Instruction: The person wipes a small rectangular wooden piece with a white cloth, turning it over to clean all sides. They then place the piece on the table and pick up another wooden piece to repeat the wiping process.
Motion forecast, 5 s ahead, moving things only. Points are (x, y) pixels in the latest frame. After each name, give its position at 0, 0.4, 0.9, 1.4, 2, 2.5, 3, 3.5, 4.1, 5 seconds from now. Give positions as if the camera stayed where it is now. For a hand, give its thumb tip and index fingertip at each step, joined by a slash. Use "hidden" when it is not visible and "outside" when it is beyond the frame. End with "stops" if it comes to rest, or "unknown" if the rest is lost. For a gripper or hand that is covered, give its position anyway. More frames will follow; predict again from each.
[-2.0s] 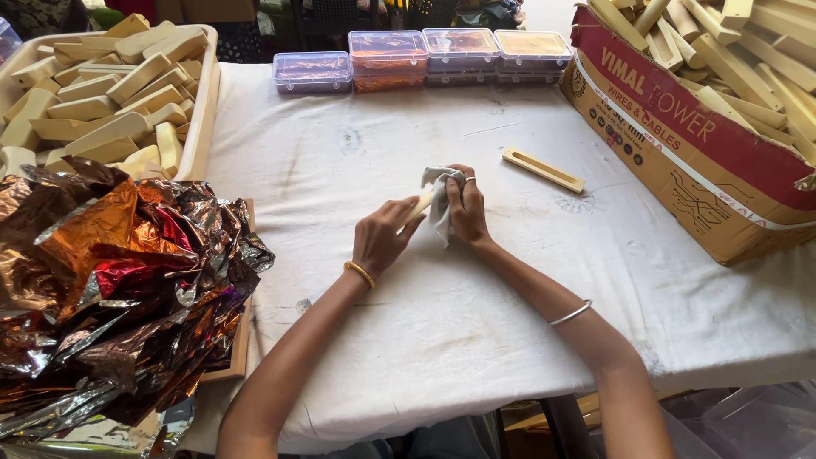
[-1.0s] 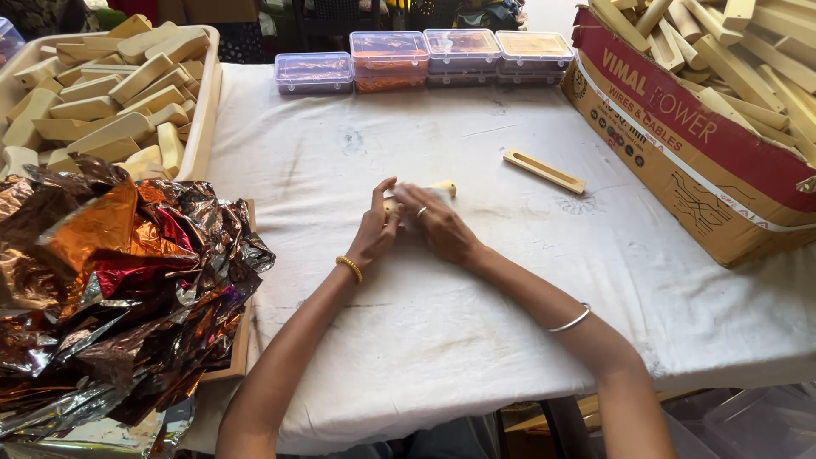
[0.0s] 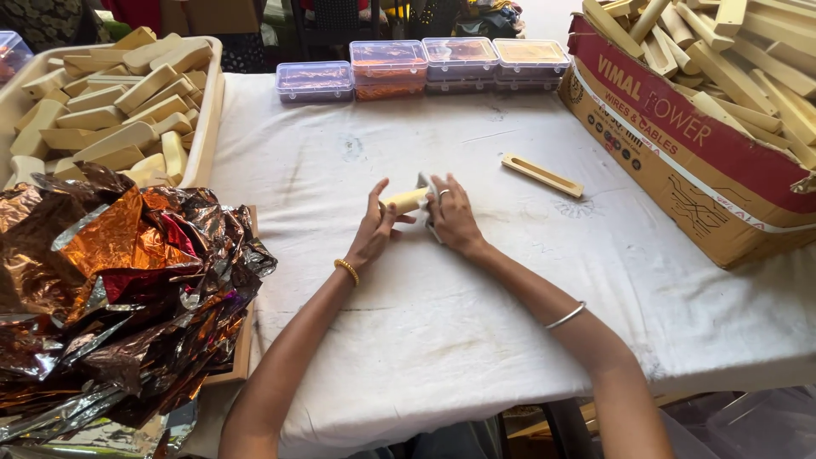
white cloth: (430, 201) (426, 197) (410, 202) (402, 224) (400, 216) (404, 205) (424, 213) (441, 219) (448, 221) (419, 213)
grooved wooden piece: (411, 200) (408, 202) (406, 208) (428, 201) (428, 203) (422, 206) (407, 205) (418, 204) (423, 209) (408, 220)
left hand: (394, 201)/(382, 178) (388, 199)/(386, 181) (391, 201)/(388, 186) (428, 235)/(400, 182) (424, 226)/(398, 180) (408, 214)/(396, 188) (386, 200)/(376, 171) (408, 213)/(402, 184) (411, 220)/(407, 200) (415, 224)/(412, 198)
right hand: (429, 196)/(432, 175) (422, 200)/(424, 178) (417, 206)/(410, 185) (403, 229)/(394, 204) (406, 222)/(400, 194) (404, 219)/(402, 201) (427, 202)/(429, 194) (444, 198)/(442, 195) (444, 202)/(449, 196) (421, 220)/(424, 211)

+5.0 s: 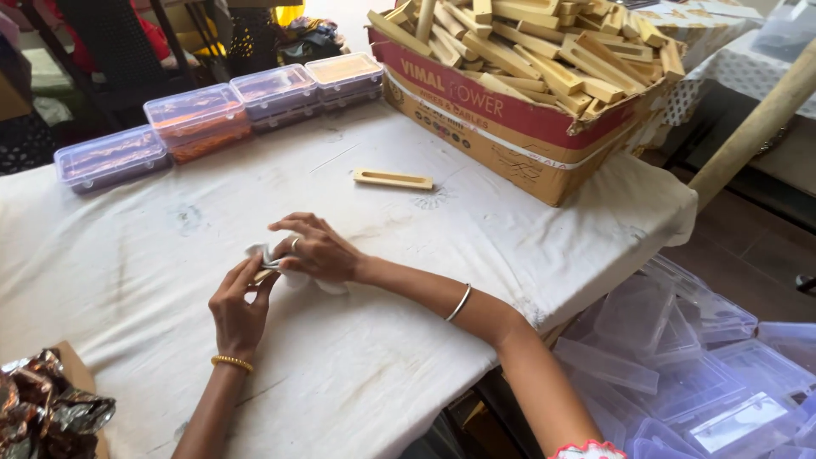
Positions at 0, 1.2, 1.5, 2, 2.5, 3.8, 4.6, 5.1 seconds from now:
white cloth: (274, 261) (265, 260) (304, 224) (276, 249) (271, 253) (311, 234) (313, 223) (293, 228)
grooved wooden piece: (265, 273) (293, 237) (272, 249) (279, 255) (287, 243) (281, 251) (286, 231) (283, 223)
left hand: (274, 274)/(260, 249) (271, 284)/(240, 249) (261, 277)/(241, 262) (275, 276)/(240, 245) (271, 272)/(256, 246) (272, 272)/(253, 242) (267, 265)/(271, 260) (288, 286)/(276, 238)
right hand: (278, 269)/(281, 255) (283, 275)/(260, 275) (315, 223)/(307, 214) (285, 248)/(274, 248) (275, 259)/(262, 237) (304, 216)/(304, 221) (336, 200)/(306, 220) (287, 227)/(284, 218)

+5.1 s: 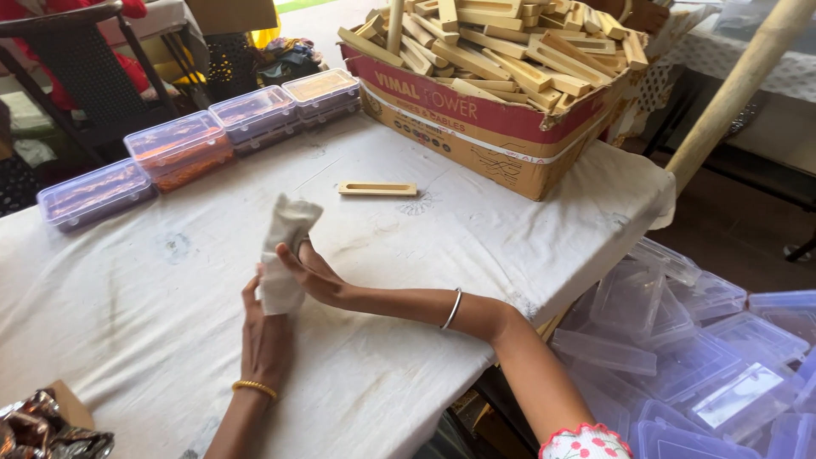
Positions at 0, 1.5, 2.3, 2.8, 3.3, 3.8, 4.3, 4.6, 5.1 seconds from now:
white cloth: (284, 252) (268, 254) (257, 269) (308, 272) (277, 231) (259, 224) (288, 214) (266, 252) (223, 273)
grooved wooden piece: (274, 249) (261, 229) (222, 240) (249, 272) (286, 267) (255, 268) (266, 261) (301, 289) (211, 258)
left hand: (283, 311)/(268, 265) (295, 292)/(275, 278) (240, 290)/(175, 271) (238, 279)/(227, 274) (262, 284)/(287, 307) (245, 285)/(253, 288) (257, 280)/(258, 292) (301, 300)/(316, 323) (278, 295)/(298, 308)
right hand: (277, 253)/(275, 243) (255, 218)/(247, 232) (225, 261)/(227, 259) (287, 283)/(279, 270) (268, 229)/(273, 221) (247, 215)/(257, 215) (267, 199)/(280, 207) (247, 235)/(243, 228) (218, 284)/(202, 270)

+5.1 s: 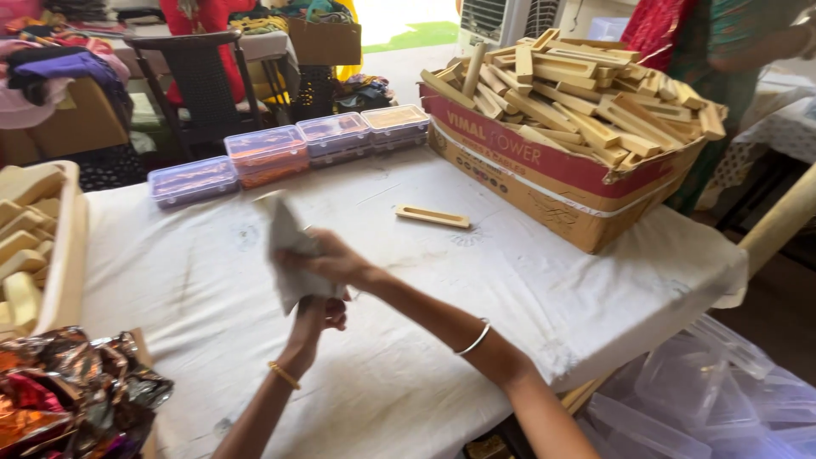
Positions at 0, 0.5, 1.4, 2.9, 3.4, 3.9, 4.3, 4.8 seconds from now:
white cloth: (296, 258) (312, 253) (375, 213) (345, 229) (296, 282) (286, 285) (322, 254) (324, 253)
grooved wooden piece: (288, 242) (311, 246) (370, 204) hidden (364, 239) stops
grooved wooden piece: (432, 217) (432, 217) (432, 217) (317, 276) (317, 275) (328, 268) (314, 275) (318, 271)
left hand: (332, 290)/(346, 306) (336, 289)/(346, 311) (334, 293)/(338, 297) (300, 287)/(280, 270) (289, 293)/(281, 271) (302, 294)/(290, 283) (307, 293)/(293, 274) (305, 294)/(292, 274)
right hand: (291, 265)/(278, 251) (295, 237)/(293, 245) (375, 206)/(388, 214) (352, 196)/(354, 186) (304, 291)/(309, 278) (286, 297)/(297, 276) (317, 253)/(326, 244) (325, 254)/(334, 247)

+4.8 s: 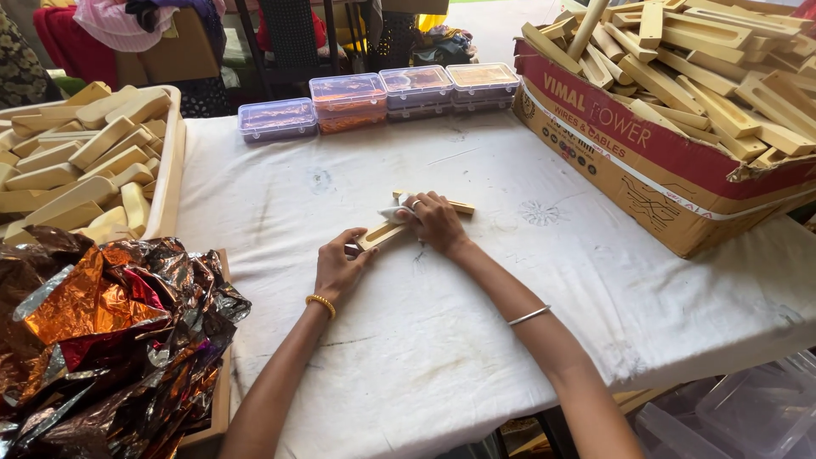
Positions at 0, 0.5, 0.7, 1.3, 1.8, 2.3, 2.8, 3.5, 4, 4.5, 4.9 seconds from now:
white cloth: (396, 213) (393, 213) (373, 225) (379, 221) (394, 217) (395, 210) (391, 218) (391, 216) (393, 213) (373, 229) (363, 229)
right hand: (397, 214)/(406, 209) (388, 220)/(398, 217) (374, 227)/(385, 223) (376, 227)/(390, 221) (393, 216)/(409, 216) (399, 212)/(407, 207) (388, 224)/(397, 221) (393, 217)/(403, 212) (395, 218)/(402, 215) (381, 234)/(386, 225) (366, 239)/(375, 227)

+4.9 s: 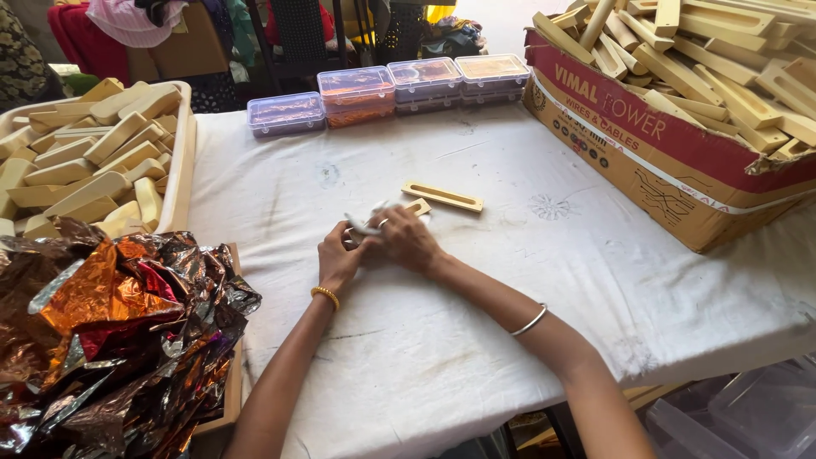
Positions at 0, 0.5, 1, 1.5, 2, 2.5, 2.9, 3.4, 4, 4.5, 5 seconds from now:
white cloth: (366, 223) (386, 213) (399, 203) (399, 209) (364, 223) (367, 223) (397, 205) (401, 204) (400, 203) (398, 206) (393, 212)
right hand: (369, 233)/(378, 221) (386, 215)/(400, 212) (402, 197)/(413, 201) (396, 211)/(404, 211) (367, 234)/(373, 224) (372, 225)/(382, 220) (401, 202)/(409, 199) (405, 200)/(412, 202) (404, 199)/(410, 201) (401, 207)/(407, 211) (393, 214)/(403, 209)

